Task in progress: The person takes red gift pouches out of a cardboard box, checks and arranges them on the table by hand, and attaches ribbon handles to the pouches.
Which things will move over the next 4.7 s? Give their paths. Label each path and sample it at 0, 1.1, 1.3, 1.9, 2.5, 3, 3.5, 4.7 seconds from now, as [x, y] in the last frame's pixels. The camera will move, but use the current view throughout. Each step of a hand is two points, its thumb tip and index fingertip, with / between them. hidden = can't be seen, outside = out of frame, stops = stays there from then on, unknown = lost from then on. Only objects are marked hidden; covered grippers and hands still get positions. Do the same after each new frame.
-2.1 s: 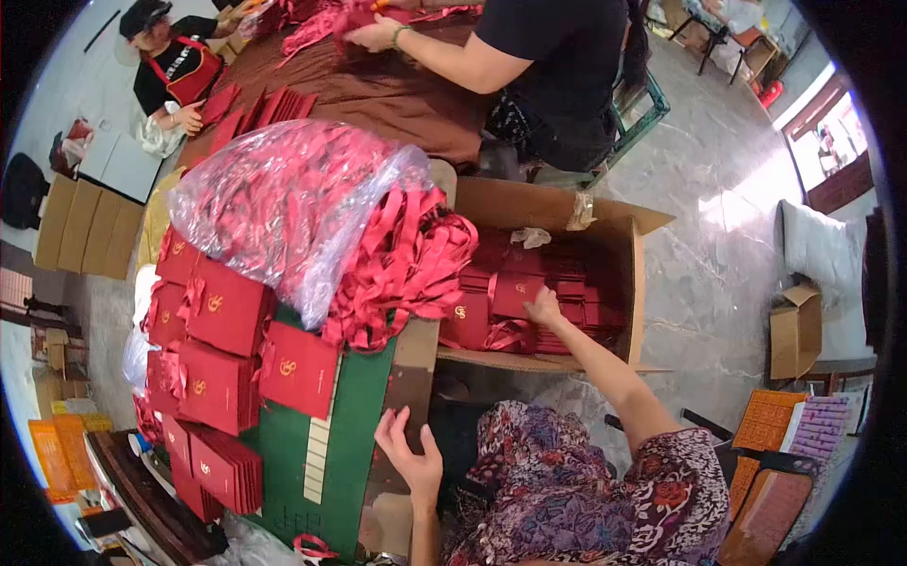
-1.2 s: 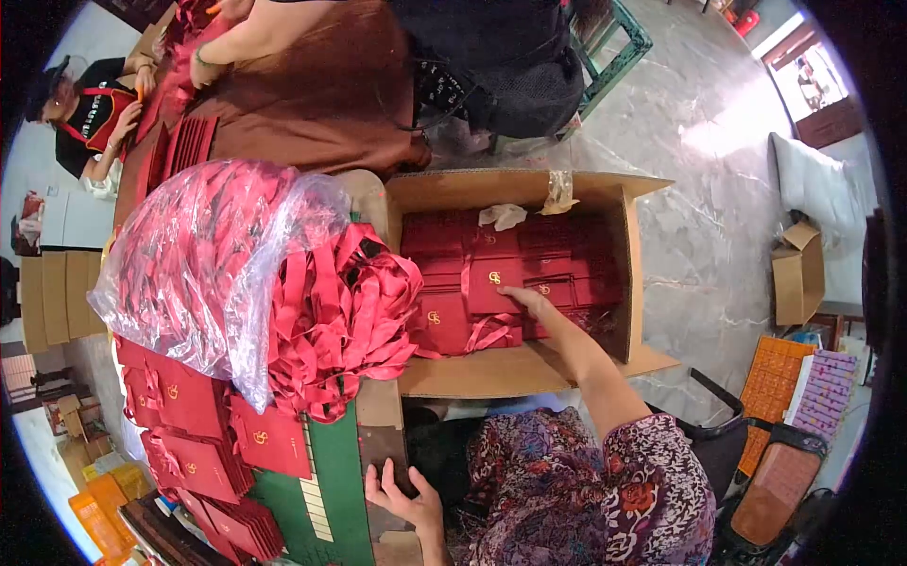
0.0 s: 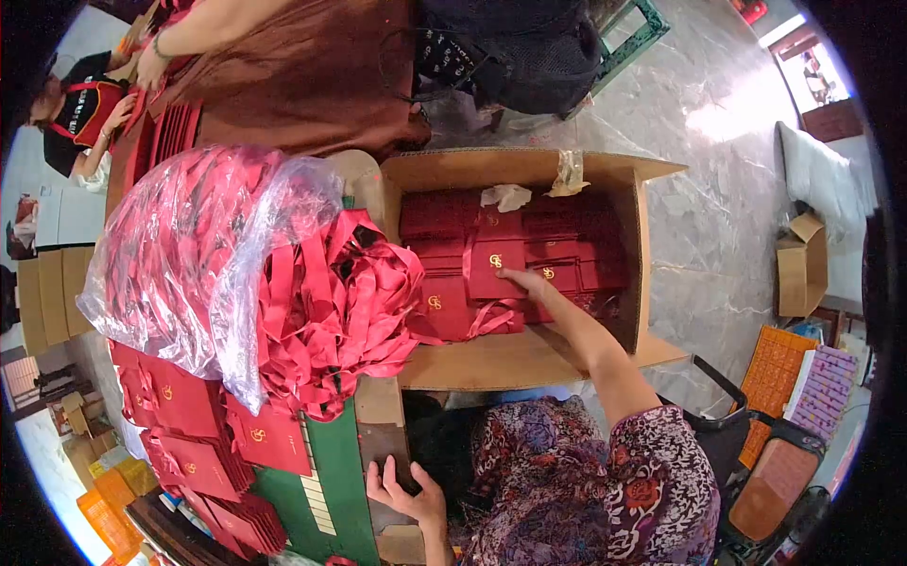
small bunch of red ribbons: [490, 318] [490, 308] [488, 310] [481, 308] [438, 442] [272, 435] [282, 431] [282, 431]
left hand: [412, 466]/[388, 461] [411, 465]/[388, 460] [411, 464]/[387, 460] [417, 465]/[391, 459] [452, 433]/[425, 389] [243, 435]/[206, 416] [314, 465]/[259, 461] [416, 466]/[383, 462]
right hand: [495, 274]/[497, 275] [451, 314]/[442, 306] [480, 289]/[480, 275] [483, 319]/[474, 311] [450, 450]/[416, 434] [452, 322]/[460, 313] [436, 316]/[470, 304] [434, 318]/[470, 305]

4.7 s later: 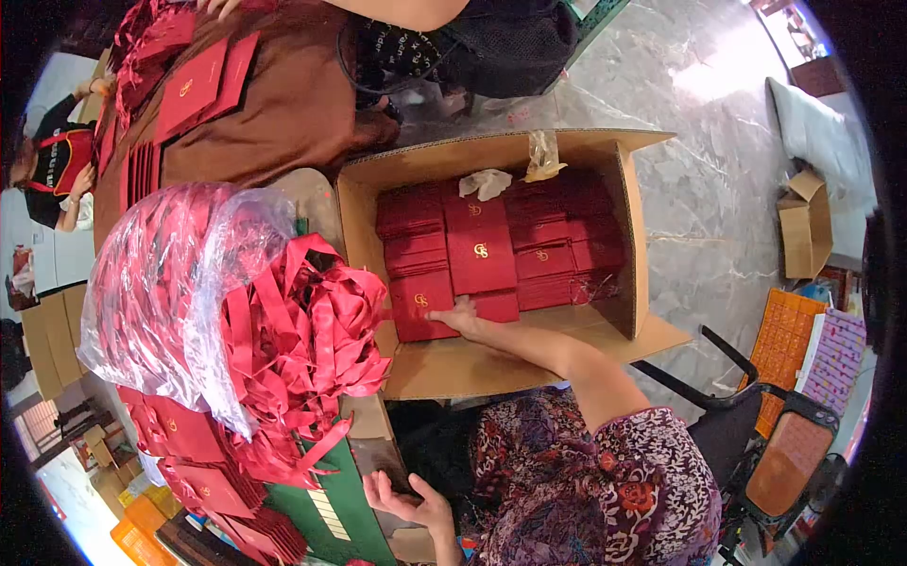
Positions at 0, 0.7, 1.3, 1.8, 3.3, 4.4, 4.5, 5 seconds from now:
large red gift pouch with gold logo: [482, 259] [482, 259] [482, 259] [482, 259] [445, 236] [487, 248] [482, 241] [482, 241]
thick stack of red gift pouches: [422, 307] [422, 307] [422, 318] [451, 351] [565, 379] [537, 358] [527, 367] outside
left hand: [410, 476]/[377, 474] [408, 476]/[381, 472] [407, 475]/[380, 472] [411, 478]/[380, 474] [412, 250]/[390, 247] [469, 260]/[446, 255] [467, 255]/[442, 251] [321, 536]/[357, 466]
right hand: [424, 317]/[461, 298] [422, 317]/[443, 298] [428, 316]/[427, 315] [477, 321]/[473, 320] [607, 360]/[585, 335] [594, 362]/[575, 333] [590, 364]/[567, 331] [491, 513]/[431, 451]

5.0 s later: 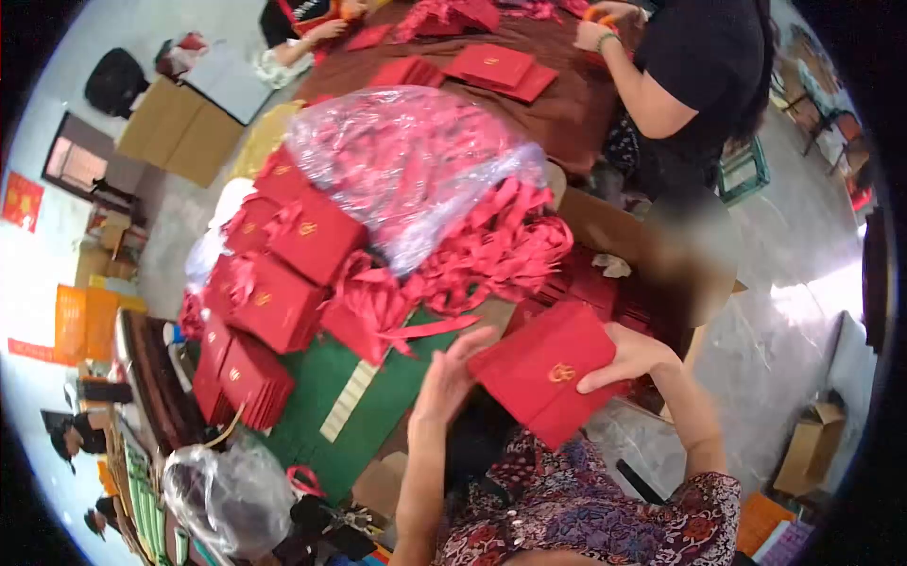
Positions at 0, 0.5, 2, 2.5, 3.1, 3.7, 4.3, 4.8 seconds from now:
thick stack of red gift pouches: [547, 371] [337, 453] [357, 440] [355, 443] [349, 445] [350, 444] [347, 446] [347, 452]
left hand: [439, 351]/[491, 330] [364, 456]/[330, 442] [394, 460]/[347, 439] [388, 459]/[350, 436] [380, 458]/[351, 437] [385, 455]/[342, 435] [383, 454]/[334, 437] [374, 460]/[325, 439]
right hand: [585, 390]/[563, 334] [359, 444]/[330, 432] [396, 448]/[387, 434] [391, 448]/[380, 435] [387, 446]/[373, 433] [387, 450]/[359, 418] [384, 446]/[351, 426] [379, 458]/[345, 430]

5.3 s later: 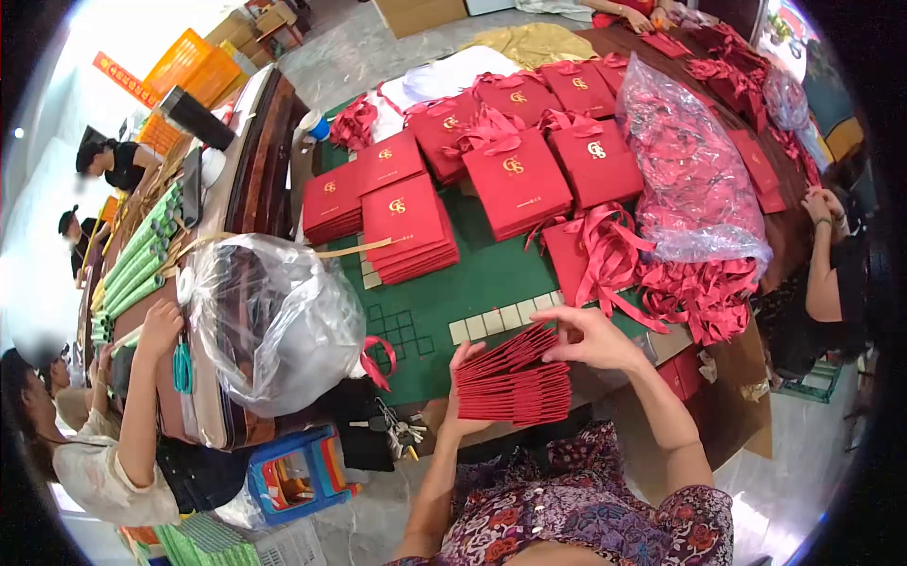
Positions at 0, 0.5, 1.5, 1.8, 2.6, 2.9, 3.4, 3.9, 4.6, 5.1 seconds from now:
thick stack of red gift pouches: [513, 382] [516, 387] [477, 422] [497, 418] [385, 335] [347, 321] [341, 299] [348, 292] [410, 330] [409, 313]
thin stack of red gift pouches: hidden [519, 322] [541, 351] stops
left hand: [517, 401]/[464, 342] [509, 397]/[474, 366] [441, 438]/[440, 426] [455, 441]/[457, 430] [368, 368]/[352, 345] [333, 351]/[324, 336] [283, 339]/[289, 325] [316, 330]/[312, 324] [390, 364]/[369, 350] [393, 347]/[375, 336]
right hand: [547, 359]/[537, 323] [547, 339]/[551, 321] [513, 348]/[499, 340] [502, 388]/[492, 375] [404, 332]/[405, 316] [370, 310]/[368, 316] [364, 298]/[363, 302] [371, 291]/[371, 293] [436, 335]/[437, 333] [429, 326]/[431, 320]

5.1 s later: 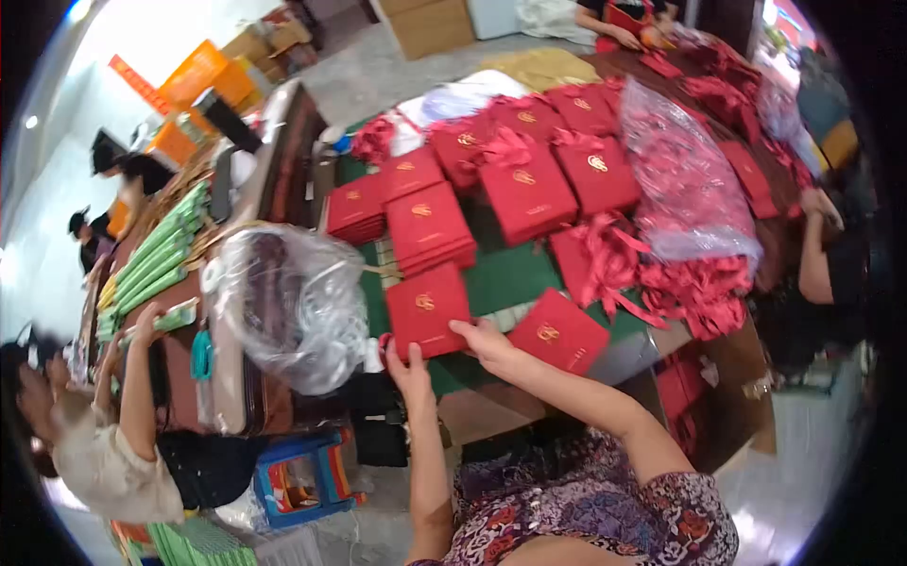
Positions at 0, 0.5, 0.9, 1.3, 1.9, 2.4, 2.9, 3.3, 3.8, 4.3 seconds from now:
thin stack of red gift pouches: [557, 337] [557, 337] [557, 341] [557, 350] [562, 363] [562, 364] [568, 355] [552, 348] [557, 341] [557, 341]
left hand: [411, 343]/[394, 334] [414, 335]/[395, 331] [410, 336]/[391, 333] [504, 376]/[467, 360] [557, 383]/[518, 335] [557, 384]/[517, 340] [554, 349]/[544, 301] [552, 343]/[554, 301] [561, 323]/[557, 287] [600, 348]/[590, 315]
right hand: [447, 321]/[448, 317] [596, 343]/[612, 316] [584, 356]/[604, 323] [579, 372]/[596, 342] [586, 383]/[602, 346] [597, 393]/[622, 364] [587, 370]/[600, 359] [674, 374]/[671, 368] [674, 355]/[671, 352] [676, 349]/[676, 346]

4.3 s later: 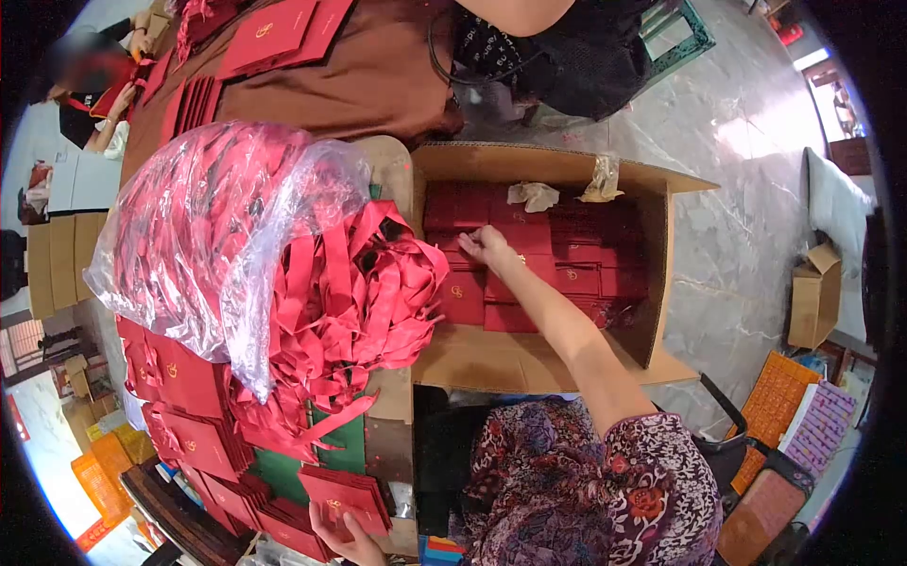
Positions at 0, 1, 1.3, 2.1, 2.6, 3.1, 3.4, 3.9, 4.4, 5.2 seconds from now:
thin stack of red gift pouches: [344, 498] [344, 498] [344, 498] [344, 498] [344, 498] [345, 510] [345, 517] [346, 529] [353, 560] [345, 548]
small batch of red gift pouches: [456, 208] [456, 204] [467, 207] [388, 545] [353, 565] [319, 523] [352, 500] [346, 519] [351, 557] [344, 544]
left hand: [347, 513]/[312, 504] [348, 509]/[316, 503] [351, 513]/[317, 505] outside/[330, 556] outside/[339, 556] outside/[327, 550] [331, 545]/[345, 516] [347, 537]/[332, 519] [372, 565]/[346, 541] [366, 539]/[338, 538]
right hand: [472, 233]/[469, 229] [472, 181]/[475, 189] [479, 205]/[477, 202] [460, 565]/outside outside [314, 531]/[284, 487] [322, 510]/[313, 480] [345, 533]/[315, 519] outside outside

